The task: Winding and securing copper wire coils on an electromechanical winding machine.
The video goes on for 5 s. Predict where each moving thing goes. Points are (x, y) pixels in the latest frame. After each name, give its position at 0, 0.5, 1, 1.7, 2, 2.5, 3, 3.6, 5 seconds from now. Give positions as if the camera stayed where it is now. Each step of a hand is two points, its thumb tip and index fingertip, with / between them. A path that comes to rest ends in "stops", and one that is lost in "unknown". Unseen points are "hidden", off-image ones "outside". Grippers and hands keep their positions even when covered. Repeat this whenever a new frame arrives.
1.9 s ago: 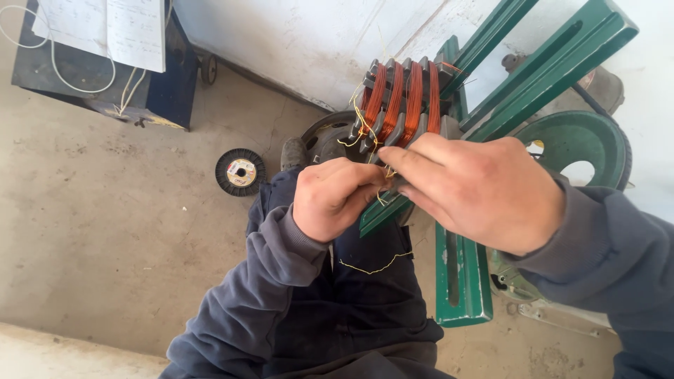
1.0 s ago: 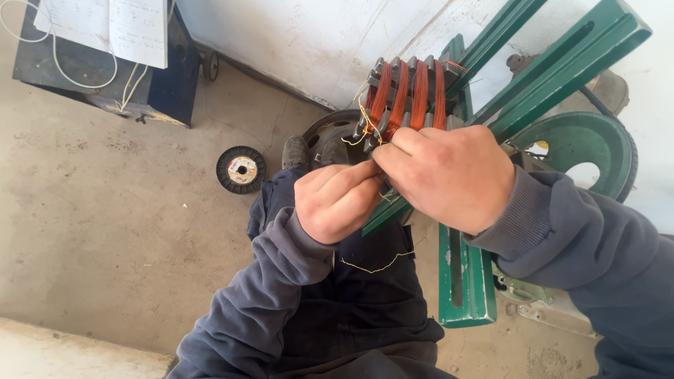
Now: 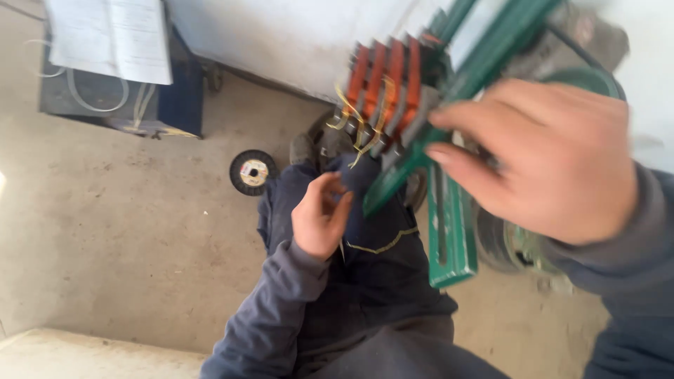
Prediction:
yellow tie string: (381, 248) (429, 240) (424, 248) (381, 153) (376, 159) (382, 157) (390, 155) (400, 134) (394, 148)
twisted copper wire needle: hidden hidden hidden hidden hidden hidden (380, 313) (414, 253) (388, 193)
green winding arms with copper coil former: (432, 116) (432, 116) (432, 116) (432, 116) (432, 116) (432, 116) (439, 137) (446, 141) (442, 128)
left hand: (353, 197)/(345, 181) (397, 254)/(398, 246) (415, 257)/(412, 240) (370, 167)/(365, 163) (369, 169)/(363, 165) (376, 162)/(372, 157) (384, 156)/(389, 137) (393, 124)/(385, 112) (386, 141)/(382, 133)
right hand: (443, 153)/(454, 127) (425, 243)/(427, 226) (424, 251)/(429, 243) unknown

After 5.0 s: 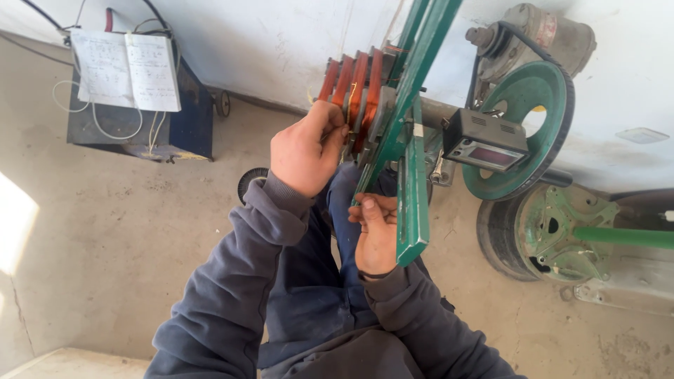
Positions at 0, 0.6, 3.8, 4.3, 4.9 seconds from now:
twisted copper wire needle: (363, 185) (362, 180) (383, 175) (382, 172) (374, 180)
right hand: (371, 199)/(371, 196) (360, 201)/(359, 193) (398, 183)/(384, 204) (405, 182)/(389, 209) (393, 197)/(377, 221)

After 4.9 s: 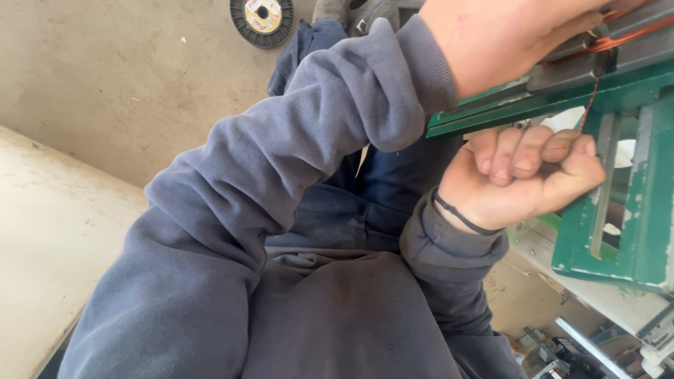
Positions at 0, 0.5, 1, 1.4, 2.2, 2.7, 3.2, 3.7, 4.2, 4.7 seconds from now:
twisted copper wire needle: (590, 103) (584, 105) (580, 89) (580, 95) (583, 81) (579, 89) (572, 92) (527, 107) hidden hidden
left hand: (593, 29)/(611, 3) (585, 38)/(604, 11) (573, 34)/(592, 5) (576, 36)/(602, 6) (591, 40)/(600, 33) (583, 43)/(597, 32) (564, 47)/(573, 37) (563, 51)/(577, 40) (591, 49)/(631, 41) (562, 24)/(567, 7)
right hand: (597, 141)/(545, 162) (584, 145)/(536, 158) (595, 124)/(550, 144) (593, 130)/(544, 149) (589, 113)/(552, 133) (577, 130)/(537, 150) (565, 134)/(528, 153) (518, 150)/(494, 160) outside/(573, 356) outside

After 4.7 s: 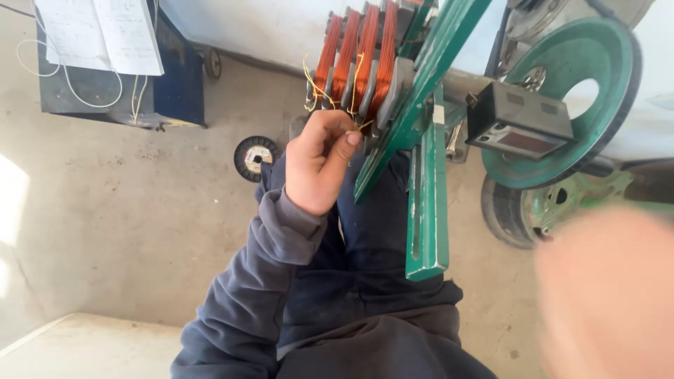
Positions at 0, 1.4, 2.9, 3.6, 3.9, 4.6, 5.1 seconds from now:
yellow tie string: (362, 126) (359, 140) (350, 158) (360, 150) (359, 126) (355, 129) (357, 132)
left hand: (356, 135)/(351, 126) (337, 167)/(341, 169) (349, 155)/(344, 145) (359, 168)/(359, 157) (352, 165)/(357, 156) (352, 154)/(353, 147) (362, 155)/(354, 141)
right hand: (528, 245)/(527, 225) (390, 158)/(376, 150) (356, 132)/(365, 126) (370, 149)/(378, 142) (370, 82)/(383, 81) (379, 81)/(395, 87) (369, 167)/(381, 157)

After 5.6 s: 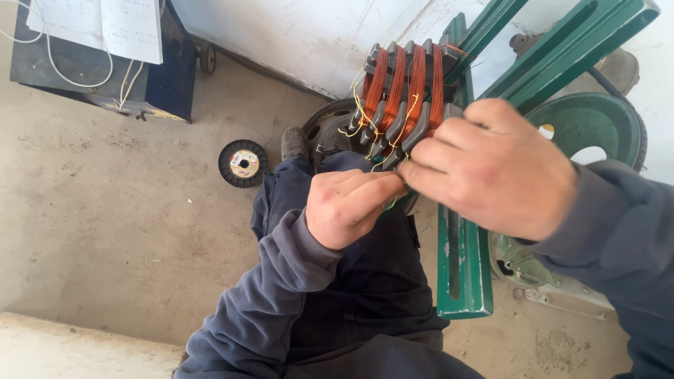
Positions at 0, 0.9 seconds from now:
yellow tie string: (402, 168) (390, 194)
left hand: (389, 194)/(401, 182) (385, 179)/(386, 175)
right hand: (433, 168)/(411, 160) (407, 159)/(409, 161)

